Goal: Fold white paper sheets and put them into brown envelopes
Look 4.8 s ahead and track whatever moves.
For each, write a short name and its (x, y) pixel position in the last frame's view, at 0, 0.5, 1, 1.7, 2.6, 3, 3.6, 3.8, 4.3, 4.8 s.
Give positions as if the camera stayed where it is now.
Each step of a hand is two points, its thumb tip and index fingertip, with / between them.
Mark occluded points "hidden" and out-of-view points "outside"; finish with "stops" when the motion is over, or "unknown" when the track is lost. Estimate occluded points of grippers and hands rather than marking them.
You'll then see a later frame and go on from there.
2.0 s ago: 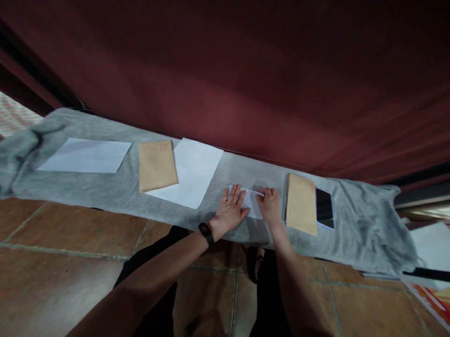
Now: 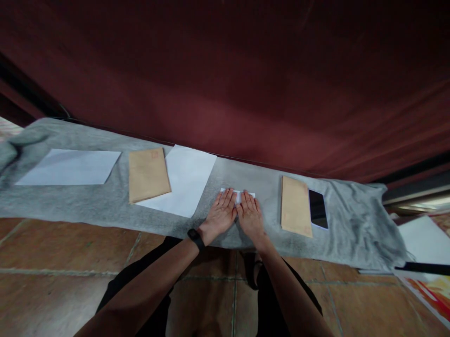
left hand: (235, 209)/(236, 195) (233, 206)/(227, 191) (241, 212)/(244, 199) (235, 207)/(233, 193) (234, 207)/(228, 191) (234, 207)/(228, 191) (245, 225)/(246, 209) (243, 224)/(244, 209) (238, 215)/(238, 200) (236, 210)/(230, 193)
right hand: (240, 207)/(240, 195) (246, 208)/(251, 195) (248, 205)/(249, 195) (241, 206)/(247, 194) (244, 207)/(255, 195) (248, 208)/(257, 196) (250, 208)/(255, 196) (242, 210)/(243, 197) (240, 209)/(245, 195) (247, 207)/(254, 196)

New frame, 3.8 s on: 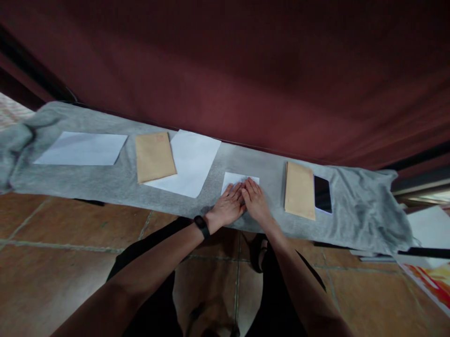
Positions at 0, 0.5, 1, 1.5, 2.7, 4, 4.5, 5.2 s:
folded white paper: (241, 187) (241, 186) (242, 187) (241, 186) (237, 186) (249, 196) hidden hidden
brown envelope: (155, 156) (155, 156) (155, 156) (155, 156) (161, 150) (241, 173) (240, 186) (234, 182)
left hand: (246, 206)/(247, 191) (241, 197)/(241, 183) (239, 192)/(233, 176) (237, 191)/(233, 176) (160, 156)/(154, 155) (238, 194)/(244, 169) (235, 202)/(244, 172) (234, 199)/(242, 169)
right hand: (245, 192)/(246, 181) (243, 191)/(248, 179) (250, 190)/(257, 179) (245, 192)/(246, 179) (248, 189)/(250, 179) (259, 183)/(255, 182) (258, 189)/(254, 189) (269, 175)/(264, 177)

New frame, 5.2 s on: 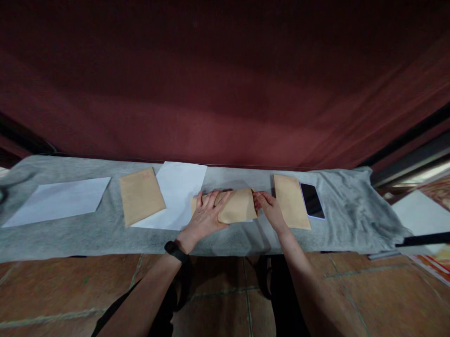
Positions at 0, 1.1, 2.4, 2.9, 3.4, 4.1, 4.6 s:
folded white paper: hidden (232, 209) (245, 204) hidden hidden hidden hidden
brown envelope: (224, 207) (191, 203) (213, 202) (219, 204) (217, 202) (230, 194) (226, 194)
left hand: (227, 224)/(229, 193) (190, 221)/(193, 189) (215, 220)/(220, 188) (218, 220)/(225, 189) (218, 217)/(225, 189) (236, 219)/(243, 205) (228, 220)/(235, 214)
right hand: (256, 195)/(252, 196) (243, 210)/(250, 206) (242, 202)/(241, 208) (242, 206)/(238, 209) (243, 202)/(244, 198) (242, 211)/(243, 207) (248, 217)/(244, 211)

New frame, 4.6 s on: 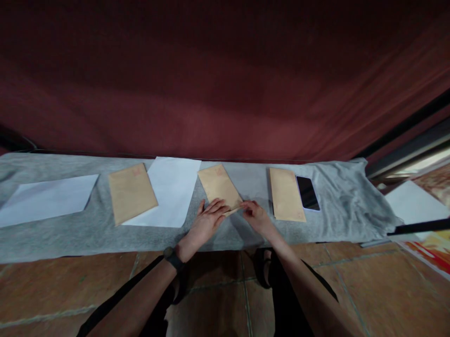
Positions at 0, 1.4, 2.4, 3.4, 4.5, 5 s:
left hand: (223, 216)/(230, 209) (229, 189)/(230, 180) (234, 218)/(233, 204) (220, 194)/(215, 185) (225, 205)/(213, 187) (224, 202)/(223, 191)
right hand: (243, 212)/(239, 206) (231, 211)/(231, 198) (233, 209)/(231, 198) (233, 210)/(233, 196) (251, 199)/(252, 192) (232, 220)/(231, 204)

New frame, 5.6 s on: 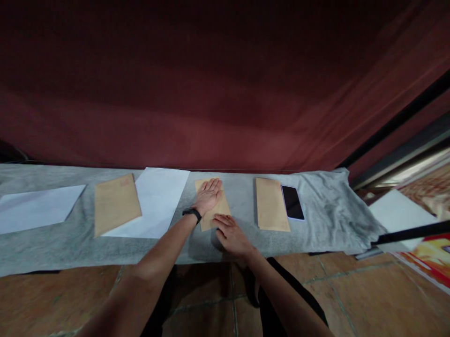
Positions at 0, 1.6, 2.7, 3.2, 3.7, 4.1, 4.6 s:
brown envelope: (213, 203) (245, 190) (270, 205) stops
white paper sheet: (154, 203) (154, 203) (150, 204) (186, 206) (201, 211) (206, 212) (201, 214)
left hand: (220, 192)/(222, 183) (227, 237)/(230, 217) (168, 216)/(171, 212) (206, 224)/(209, 220) (193, 208)/(191, 199) (183, 216)/(186, 200) (175, 224)/(182, 216)
right hand: (218, 232)/(210, 223) (262, 201)/(260, 197) (255, 213)/(251, 207) (229, 212)/(229, 207) (230, 213)/(232, 203) (230, 216)/(228, 206) (234, 225)/(226, 213)

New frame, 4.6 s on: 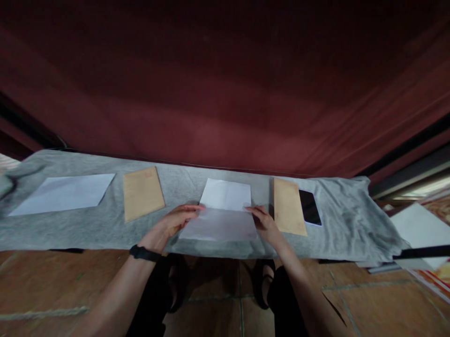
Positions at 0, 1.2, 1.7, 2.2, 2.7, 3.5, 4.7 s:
left hand: (199, 216)/(203, 210) (206, 205)/(204, 203) (231, 207)/(231, 193) (218, 202)/(214, 191) (209, 202)/(203, 190) (224, 207)/(223, 194) (236, 203)/(232, 193)
right hand: (253, 223)/(245, 211) (250, 210)/(251, 199) (229, 196)/(227, 190) (233, 203)/(240, 193) (247, 205)/(254, 196) (231, 205)/(235, 194) (235, 209)/(234, 197)

